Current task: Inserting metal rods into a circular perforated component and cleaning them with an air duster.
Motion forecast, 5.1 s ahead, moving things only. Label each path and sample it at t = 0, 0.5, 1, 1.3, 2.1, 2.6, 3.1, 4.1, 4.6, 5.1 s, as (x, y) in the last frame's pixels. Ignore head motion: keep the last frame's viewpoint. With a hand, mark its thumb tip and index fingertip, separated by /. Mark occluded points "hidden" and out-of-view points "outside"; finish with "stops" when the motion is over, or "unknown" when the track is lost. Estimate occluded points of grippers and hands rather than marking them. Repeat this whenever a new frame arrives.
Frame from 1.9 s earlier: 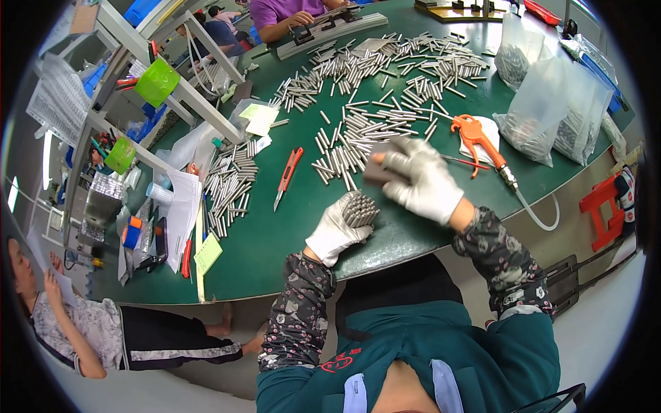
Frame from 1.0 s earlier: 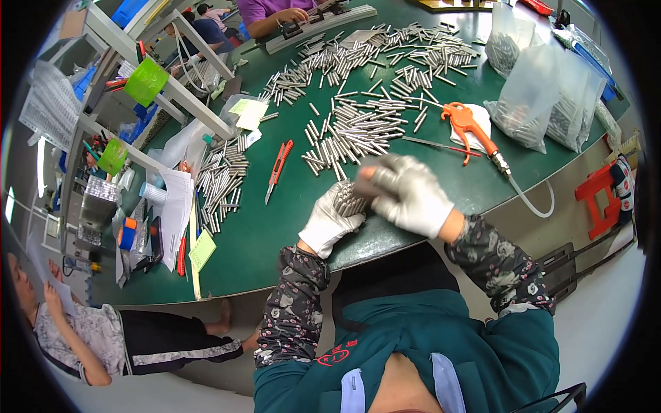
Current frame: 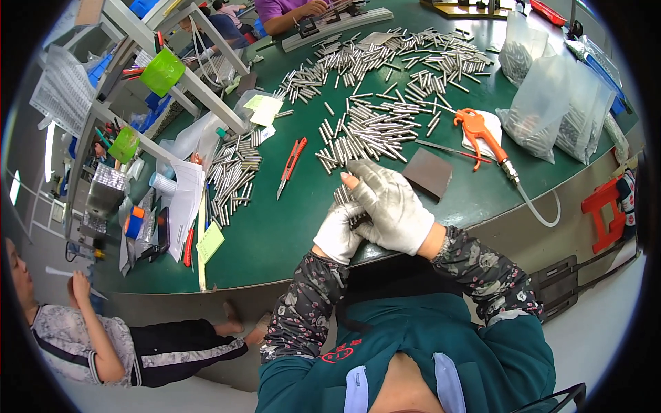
bundle of metal rods: (349, 203) (351, 205) (354, 200) (356, 196) (353, 191) (337, 188) (317, 196) (357, 191) (365, 188) (372, 198)
left hand: (363, 205)/(368, 191) (369, 214)/(368, 185) (378, 215)/(382, 201) (381, 207)/(384, 192) (378, 206)/(380, 191) (362, 201)/(358, 175) (347, 202)/(340, 181) (369, 209)/(355, 174) (375, 207)/(369, 177) (382, 215)/(379, 184)
right hand: (363, 225)/(349, 177) (362, 221)/(348, 187) (369, 226)/(346, 184) (368, 222)/(348, 180) (366, 216)/(343, 180) (351, 215)/(329, 175) (334, 225)/(311, 178) (383, 227)/(383, 194) (395, 225)/(394, 203) (405, 228)/(396, 213)

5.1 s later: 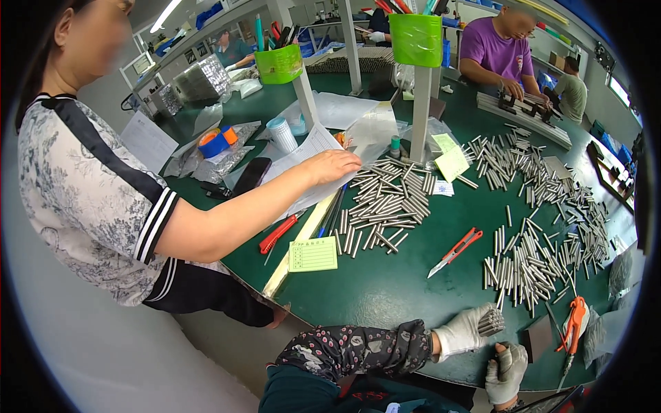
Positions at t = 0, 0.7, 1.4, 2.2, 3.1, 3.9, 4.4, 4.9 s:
bundle of metal rods: (491, 322) (494, 325) (493, 324) (487, 319) (490, 312) (488, 309) (487, 304) (483, 296)
left hand: (488, 342)/(503, 315) (493, 342)/(503, 313) (493, 343)/(503, 315) (485, 341)/(500, 311) (486, 337)/(499, 303) (487, 336)/(499, 305) (486, 330)/(495, 306) (486, 321)/(490, 299)

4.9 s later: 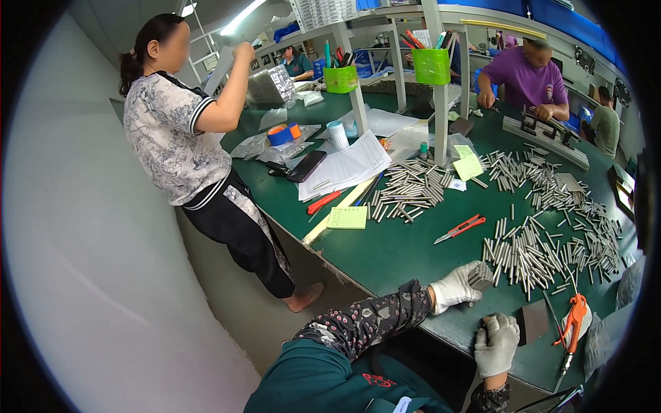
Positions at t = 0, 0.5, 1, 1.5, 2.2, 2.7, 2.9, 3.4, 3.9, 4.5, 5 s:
bundle of metal rods: (480, 276) (476, 279) (466, 280) (470, 288) stops
orange air duster gun: (574, 317) (574, 317) (574, 317) (574, 316) (593, 313) (555, 342) (559, 340) (577, 306) stops
left hand: (482, 300)/(487, 280) (480, 301)/(485, 273) (471, 300)/(476, 274) (470, 306)/(482, 277) stops
right hand: (484, 334)/(489, 324) (481, 335)/(486, 328) (558, 347)/(566, 338) (572, 332)/(579, 333) (584, 331)/(588, 318) (540, 359)/(547, 340) (548, 353)/(553, 339) (577, 315)/(592, 303) (491, 291)/(493, 284) (493, 285)/(496, 279) (486, 278)/(488, 271)

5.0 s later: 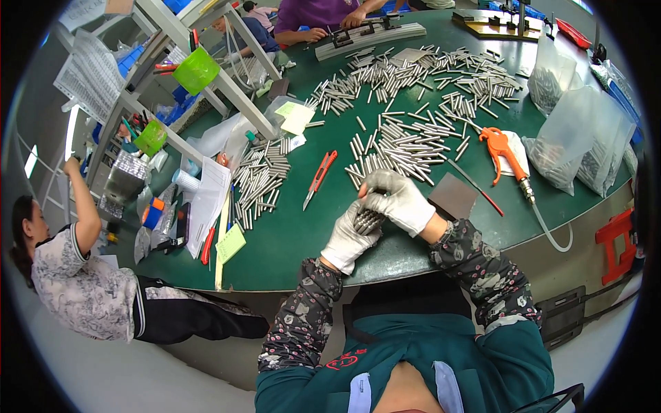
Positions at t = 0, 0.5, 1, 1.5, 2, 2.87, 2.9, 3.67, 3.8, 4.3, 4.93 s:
single metal rod: hidden (375, 185) (377, 187) (377, 187) (378, 187) (255, 249) stops
right hand: (364, 204)/(362, 197) (371, 192)/(377, 186) (372, 196)/(382, 187) (370, 198)/(387, 189) (372, 194)/(385, 184) (317, 180)/(310, 171) (329, 180)/(321, 170) (386, 221)/(380, 206) (386, 221)/(378, 207) (368, 212)/(363, 202) (366, 209)/(365, 205)

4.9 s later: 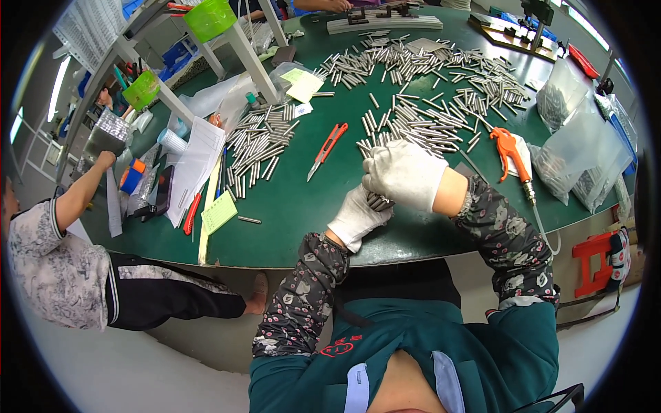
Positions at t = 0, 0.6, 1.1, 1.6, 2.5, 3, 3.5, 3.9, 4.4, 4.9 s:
bundle of metal rods: (379, 200) (376, 199) (371, 201) (369, 201) (369, 199) (361, 204) (376, 198) (372, 200) (375, 200) (372, 195)
brown sanding block: (465, 171) (465, 171) (465, 171) (465, 171) (465, 171) (465, 171) (458, 184) (417, 190) (444, 176) (455, 180)
single metal rod: (366, 155) (323, 136) hidden hidden hidden hidden hidden hidden hidden hidden
left hand: (391, 214)/(389, 189) (392, 214)/(388, 182) (387, 213)/(382, 184) (387, 211)/(380, 189) (389, 212)/(383, 177) (392, 214)/(385, 179) (389, 218)/(382, 178) stops
right hand: (383, 187)/(382, 182) (378, 187)/(370, 176) (363, 187)/(367, 180) (358, 190)/(372, 179) (376, 189)/(375, 180) (363, 208)/(357, 170) (454, 209)/(461, 173) (418, 219)/(413, 179) (443, 196)/(444, 166) (472, 181)/(482, 150)

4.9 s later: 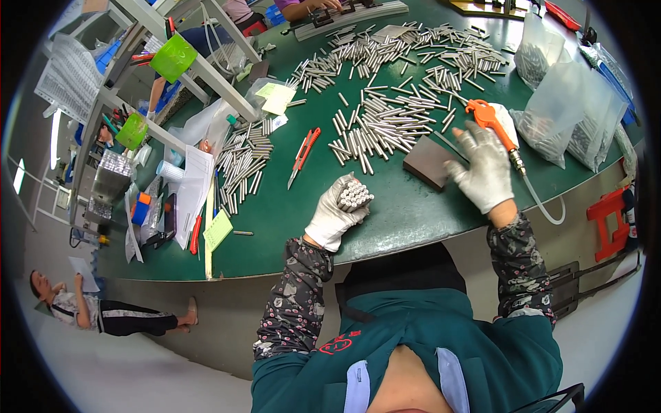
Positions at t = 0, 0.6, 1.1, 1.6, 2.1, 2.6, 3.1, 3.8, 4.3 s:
bundle of metal rods: (354, 196) (373, 193) (382, 189) (386, 191) (387, 191) (382, 197) (380, 198) (369, 204) (360, 202)
orange air duster gun: (487, 119) (491, 125) (500, 119) (532, 114) (479, 241) (471, 273) (468, 258) (464, 241) (466, 227)
left hand: (369, 215)/(360, 178) (387, 212)/(381, 175) (390, 208)/(387, 176) (393, 210)/(389, 176) (393, 210)/(389, 174) (390, 215)/(386, 181) (389, 220)/(381, 180) (383, 221)/(374, 184) (373, 219)/(364, 185)
right hand: (454, 166)/(461, 132) (513, 147)/(518, 135) (519, 135)/(518, 130) (539, 154)/(529, 148) (508, 217)/(493, 196) (479, 250)/(467, 231) (472, 291)/(464, 278) (469, 278)/(459, 264) (461, 265)/(449, 254)

